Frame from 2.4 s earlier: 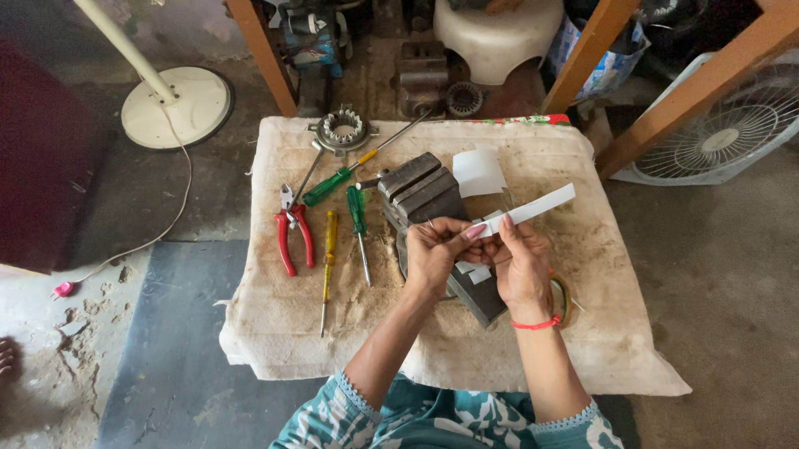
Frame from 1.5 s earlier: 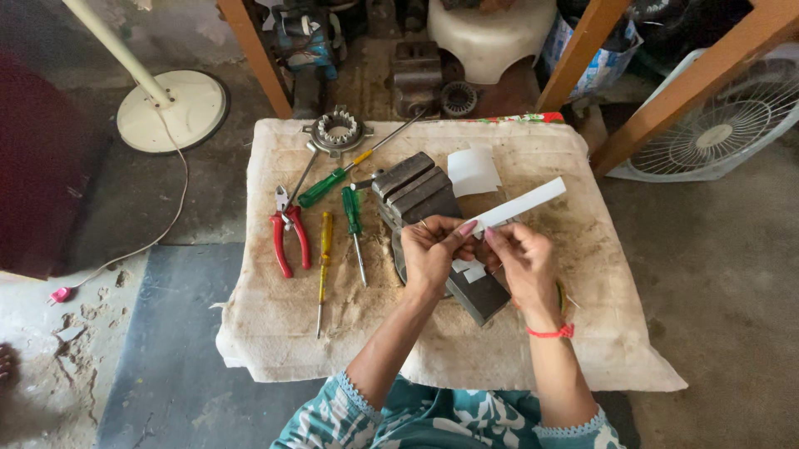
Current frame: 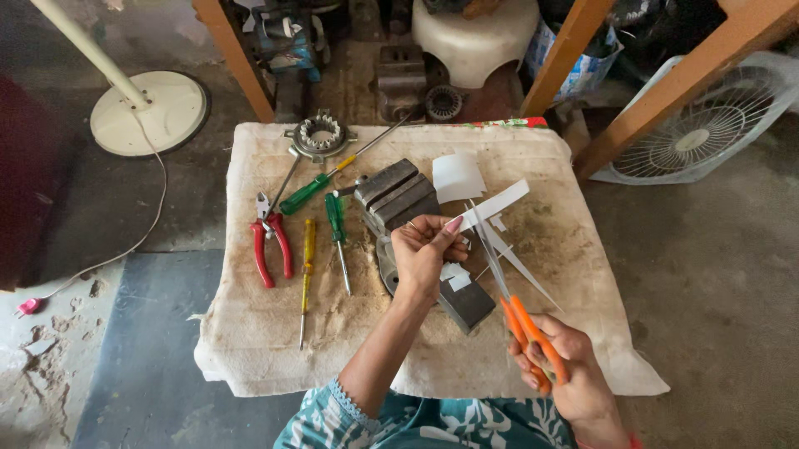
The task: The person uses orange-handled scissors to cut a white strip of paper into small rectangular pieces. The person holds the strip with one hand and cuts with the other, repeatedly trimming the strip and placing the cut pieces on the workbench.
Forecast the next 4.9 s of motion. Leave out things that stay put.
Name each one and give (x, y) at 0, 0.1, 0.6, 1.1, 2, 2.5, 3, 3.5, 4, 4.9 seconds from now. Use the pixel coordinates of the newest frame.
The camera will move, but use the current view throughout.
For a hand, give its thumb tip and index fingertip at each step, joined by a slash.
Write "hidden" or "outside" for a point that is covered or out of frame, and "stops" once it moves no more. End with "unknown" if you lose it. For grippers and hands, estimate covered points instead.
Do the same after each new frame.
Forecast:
orange-handled scissors: (507, 297) (502, 285) (492, 273) (492, 276) (531, 273) (512, 284) stops
long white paper strip: (492, 206) (514, 206) (513, 209) (514, 211) (494, 248) (494, 248) hidden hidden hidden (484, 253)
small white paper piece: hidden hidden hidden hidden hidden hidden (489, 238) (496, 247) (457, 279) (463, 284)
left hand: (458, 221)/(458, 228) (462, 221)/(461, 227) (464, 221)/(464, 229) (465, 222)/(465, 229) (468, 224)/(468, 229) (475, 244)/(475, 237) (474, 251)/(473, 236) (468, 229)/(470, 231) (466, 218)/(466, 221) (463, 230)/(466, 224)
right hand: (531, 343)/(513, 323) (529, 332)/(505, 312) (519, 312)/(495, 300) (518, 313)/(498, 303) (528, 305)/(539, 288) (519, 244)/(512, 241) (489, 243)/(498, 242) (491, 255)/(501, 247) (456, 289)/(463, 270) (475, 267)/(482, 247)

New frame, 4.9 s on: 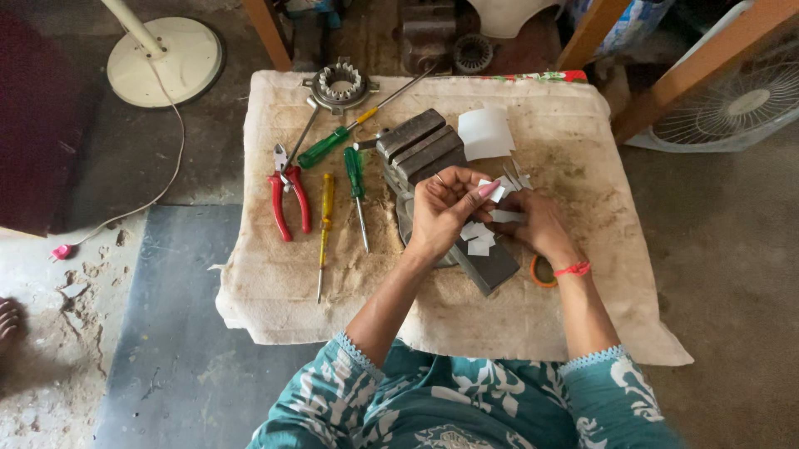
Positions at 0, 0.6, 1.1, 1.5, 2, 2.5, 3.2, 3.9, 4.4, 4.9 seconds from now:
long white paper strip: (506, 216) (527, 204) (524, 198) (545, 196) (547, 195) (550, 189) (548, 180) stops
left hand: (487, 189)/(490, 182) (504, 197)/(498, 197) (498, 193)/(498, 180) (496, 188)/(491, 184) (497, 189)/(492, 182) (497, 194)/(502, 186) (497, 189)/(502, 187) (495, 193)/(498, 194) (479, 173)/(491, 194) (491, 192)/(499, 190)
right hand: (496, 230)/(503, 208) (527, 217)/(534, 192) (514, 210)/(526, 187) (529, 228)/(560, 210) (509, 203)/(510, 192) (517, 194)/(508, 190) (514, 193)/(513, 185) (514, 199)/(506, 193) stops

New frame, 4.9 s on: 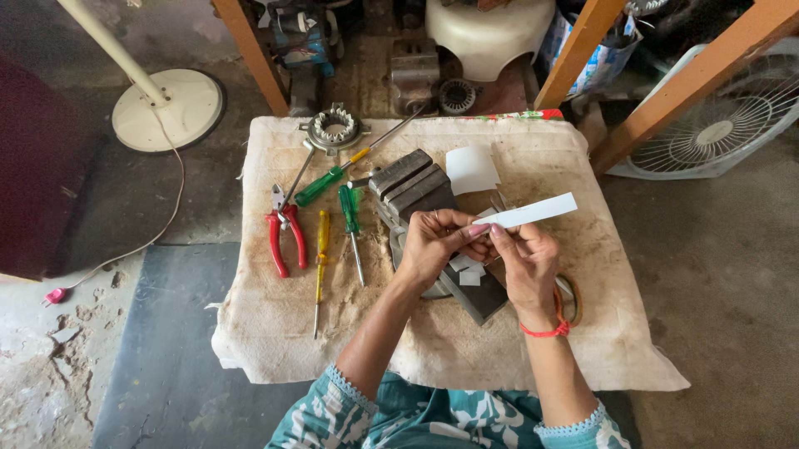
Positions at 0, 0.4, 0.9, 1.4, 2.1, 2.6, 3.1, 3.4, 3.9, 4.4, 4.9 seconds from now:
orange-handled scissors: (557, 287) (557, 287) (557, 287) (530, 253) (552, 307) (535, 290) (537, 289) (527, 294) (508, 261) stops
long white paper strip: (527, 213) (527, 212) (526, 212) (520, 208) (494, 200) (504, 193) (503, 190) (509, 191) (512, 200) (509, 199) (496, 208)
left hand: (475, 226)/(483, 223) (478, 224)/(482, 226) (479, 223)/(483, 224) (477, 219)/(478, 221) (468, 213)/(468, 216) (467, 211)/(468, 215) (467, 212)/(469, 213) (467, 212)/(470, 214) (471, 216)/(474, 217) stops
right hand: (496, 229)/(489, 224) (495, 229)/(488, 227) (493, 228)/(487, 226) (525, 284)/(543, 271) (581, 359)/(566, 323) (564, 344)/(545, 320) (563, 343)/(544, 321) (555, 347)/(535, 324) (533, 306)/(516, 290) (535, 301)/(514, 285) (531, 301)/(518, 295)

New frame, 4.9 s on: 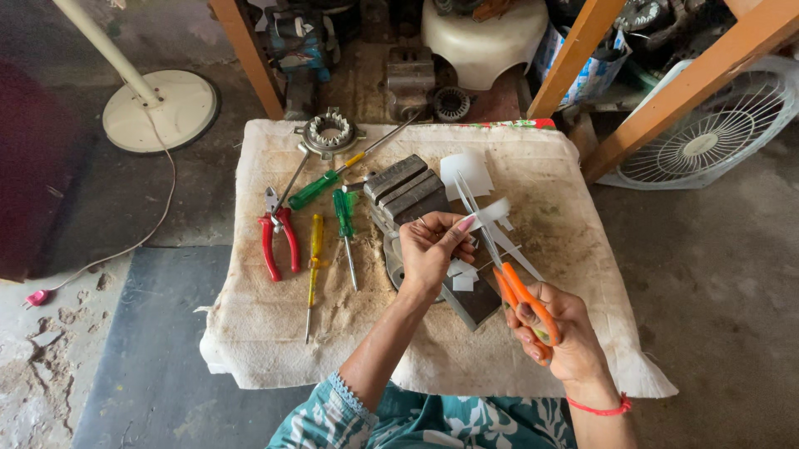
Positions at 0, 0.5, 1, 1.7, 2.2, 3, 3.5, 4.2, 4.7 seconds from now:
long white paper strip: (491, 213) (506, 210) (507, 210) (512, 215) (486, 251) stops
small white paper piece: hidden hidden hidden hidden hidden (501, 233) (485, 263) (468, 269) (467, 273)
right hand: (524, 306)/(512, 300) (530, 306)/(510, 304) (530, 306)/(502, 294) (519, 309)/(514, 308) (523, 291)/(533, 271) (509, 240)/(506, 239) (491, 272)/(494, 278) (480, 272)/(482, 268) (526, 277)/(532, 264)

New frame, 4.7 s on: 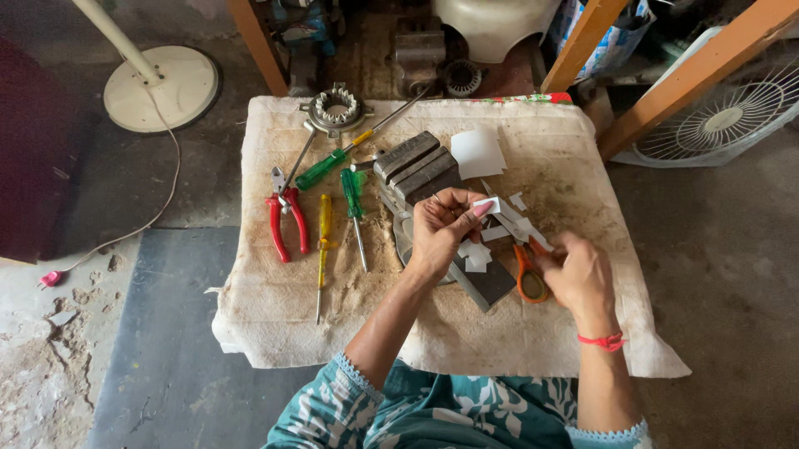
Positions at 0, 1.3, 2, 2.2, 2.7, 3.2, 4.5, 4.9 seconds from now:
long white paper strip: (497, 232) (497, 232) (497, 232) (523, 218) (540, 206) (538, 202) (536, 195) (545, 206)
thin white paper sliver: hidden hidden hidden (544, 207) (555, 194) (542, 186) (584, 274) (584, 274)
right hand: (539, 257)/(544, 244) (528, 229)/(522, 212) (528, 230)/(536, 222) (541, 209)/(543, 203) (550, 195)/(553, 189) (571, 183)/(575, 179) (505, 207)/(511, 204) (508, 210)/(509, 206)

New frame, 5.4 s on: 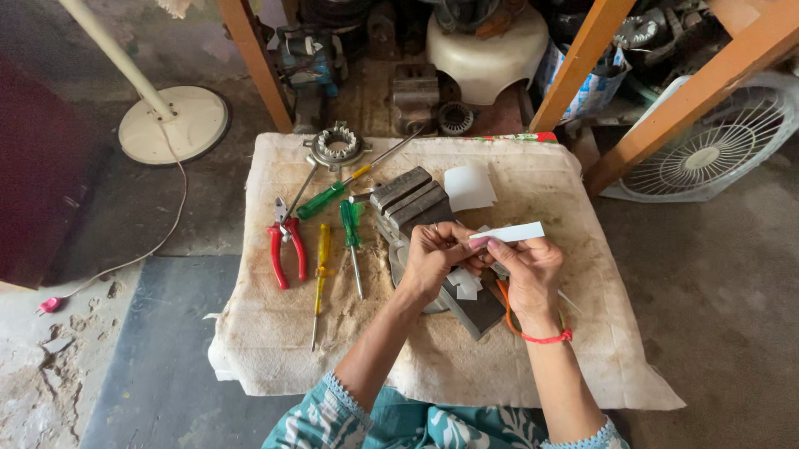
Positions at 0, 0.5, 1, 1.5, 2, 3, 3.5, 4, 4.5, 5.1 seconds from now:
orange-handled scissors: (502, 277) (502, 277) (502, 277) (502, 277) (505, 275) (525, 294) (545, 298) (502, 273) (496, 275) (493, 275)
long white paper strip: (509, 233) (506, 228) (502, 231) (504, 230) (501, 222) (491, 214) (488, 211) (497, 222) stops
left hand: (476, 238)/(477, 240) (476, 240)/(479, 239) (467, 229)/(477, 240) (473, 234)/(476, 237) (473, 229)/(474, 234) (465, 224)/(468, 230) (461, 221)/(463, 228) (469, 229)/(471, 234) stops
right hand: (493, 242)/(494, 234) (493, 239)/(494, 236) (491, 240)/(494, 231) (487, 238)/(490, 230) (522, 316)/(537, 294) (554, 337)/(530, 321) (568, 341)/(542, 319) (529, 314)/(506, 299) (524, 312)/(501, 300) (523, 310)/(498, 298)

